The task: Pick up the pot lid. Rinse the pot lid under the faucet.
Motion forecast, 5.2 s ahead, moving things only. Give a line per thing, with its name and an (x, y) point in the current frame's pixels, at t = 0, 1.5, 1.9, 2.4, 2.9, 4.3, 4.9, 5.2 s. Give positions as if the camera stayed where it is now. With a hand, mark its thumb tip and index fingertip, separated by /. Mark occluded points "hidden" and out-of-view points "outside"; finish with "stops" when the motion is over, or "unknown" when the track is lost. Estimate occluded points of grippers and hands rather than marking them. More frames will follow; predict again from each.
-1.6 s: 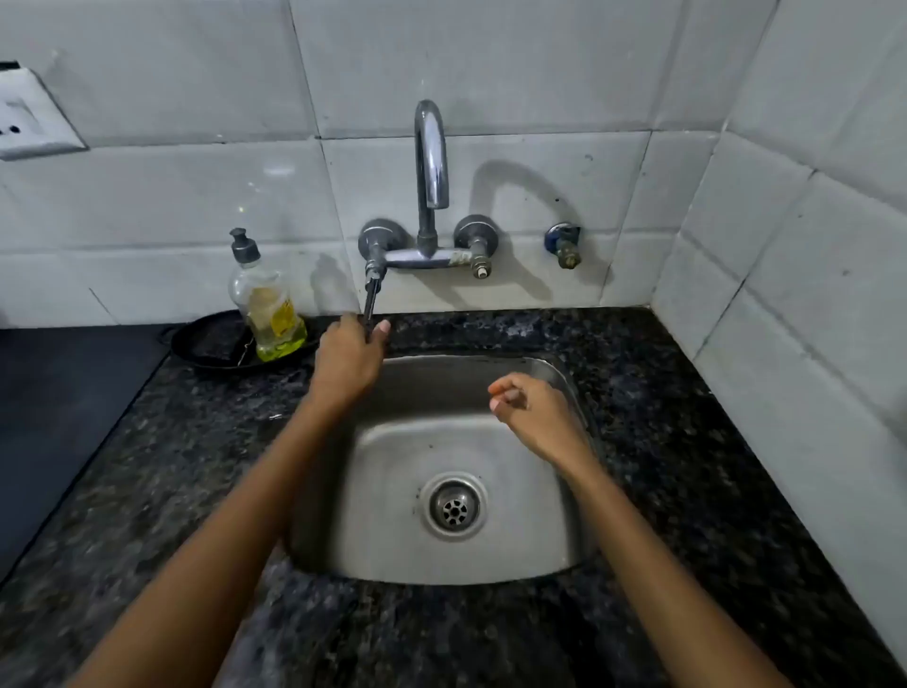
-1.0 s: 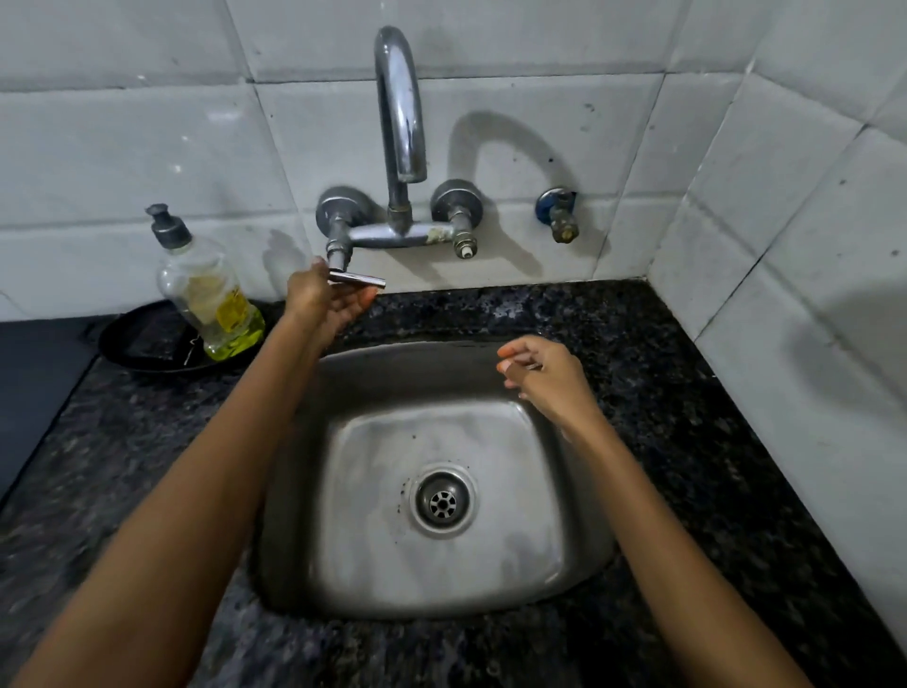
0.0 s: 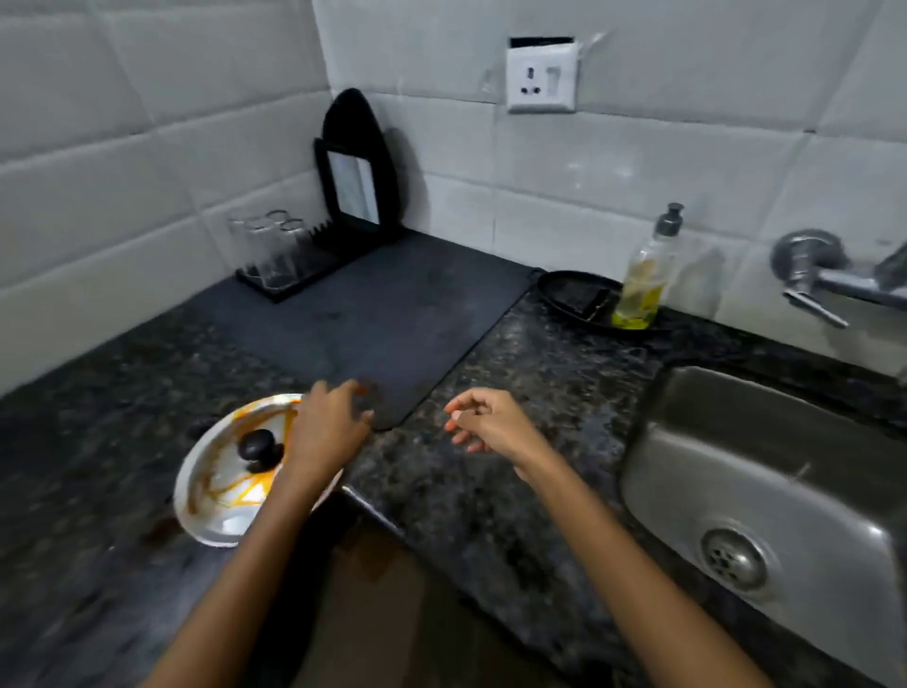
steel pot lid with black knob: (255, 467) (740, 451) (752, 459) (693, 442) (745, 494) (742, 463) (728, 467) (781, 471)
left hand: (367, 416)/(358, 393) (705, 380)/(737, 408) (731, 386)/(754, 395) (678, 384)/(700, 385) (719, 427)/(740, 424) (707, 433)/(724, 424) (695, 435)/(712, 436) (855, 386)/(836, 399)
right hand: (454, 411)/(446, 412) outside outside outside (825, 447)/(841, 417) (834, 510)/(836, 466) (899, 478)/(864, 468) (873, 388)/(881, 399)

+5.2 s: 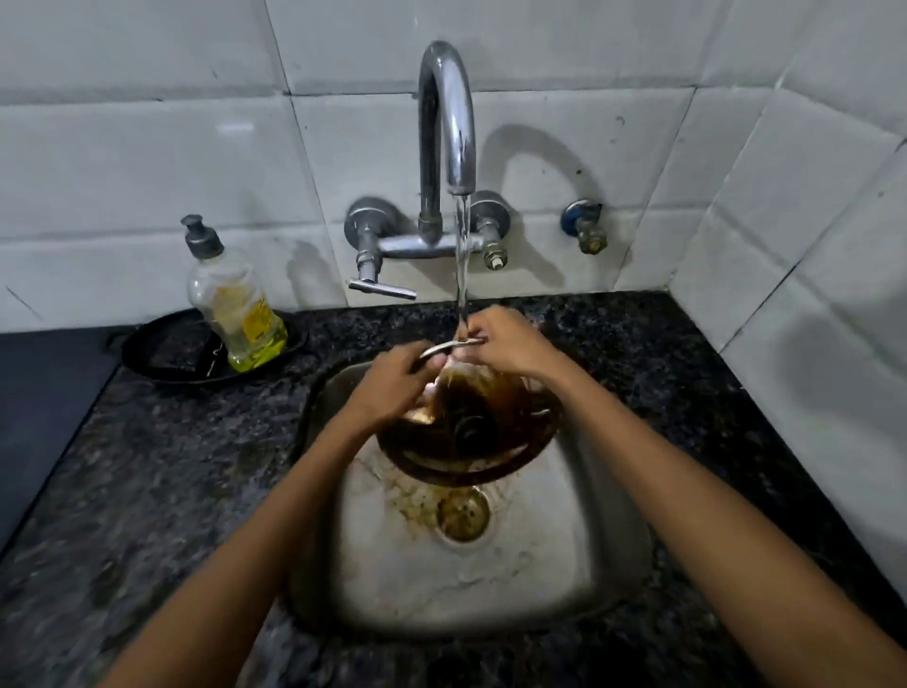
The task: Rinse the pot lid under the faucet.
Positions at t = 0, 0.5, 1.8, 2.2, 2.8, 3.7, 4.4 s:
steel pot lid with black knob: (468, 416) (457, 406) (454, 428) (462, 419) (429, 404) (483, 439) (451, 407)
left hand: (444, 358)/(442, 371) (420, 340)/(429, 346) (373, 411)/(388, 418) (386, 423)/(390, 416) (359, 434)/(370, 422) (400, 441)/(419, 434) (372, 431)/(399, 433)
right hand: (456, 354)/(468, 357) (452, 330)/(473, 342) (465, 366)/(467, 348) (445, 410)/(450, 382) (456, 470)/(465, 401) (418, 438)/(416, 392) (465, 390)/(452, 393)

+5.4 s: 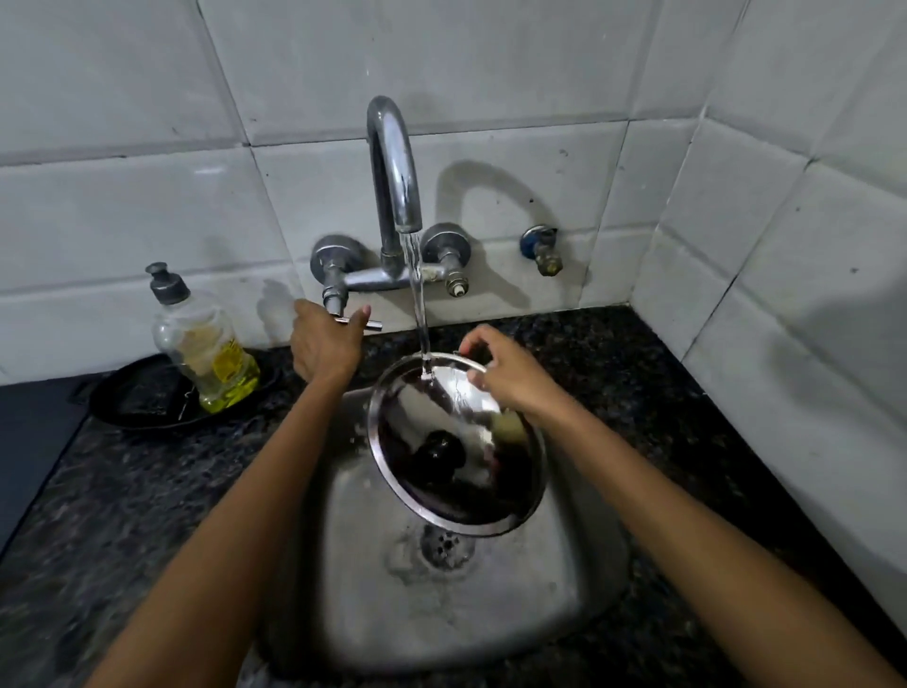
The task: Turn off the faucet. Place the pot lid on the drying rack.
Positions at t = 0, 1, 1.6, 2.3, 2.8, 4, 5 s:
steel pot lid with black knob: (456, 444) (460, 421) (418, 357) (431, 304) (437, 292) (339, 405) outside
left hand: (363, 305)/(315, 313) (409, 332)/(403, 338) (327, 247)/(317, 300) (300, 177)/(310, 239) (303, 170)/(315, 229) (136, 350)/(188, 363) outside
right hand: (472, 375)/(459, 360) (476, 333)/(461, 328) (528, 313)/(518, 288) (555, 259)/(543, 258) (563, 245)/(551, 243) (420, 342)/(440, 371) outside

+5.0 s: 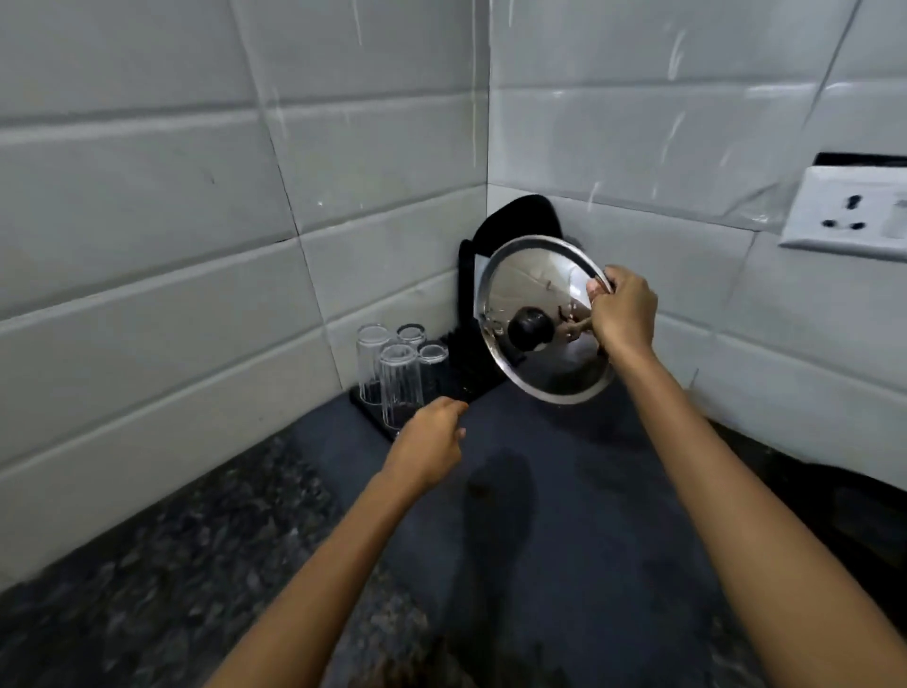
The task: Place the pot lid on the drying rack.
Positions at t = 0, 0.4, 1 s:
steel pot lid with black knob: (547, 321) (496, 300) (485, 307)
left hand: (460, 429)/(463, 406) (478, 419)/(469, 385) (474, 430)/(474, 392)
right hand: (597, 282)/(586, 296) (528, 278)/(520, 287) (521, 317)/(513, 304)

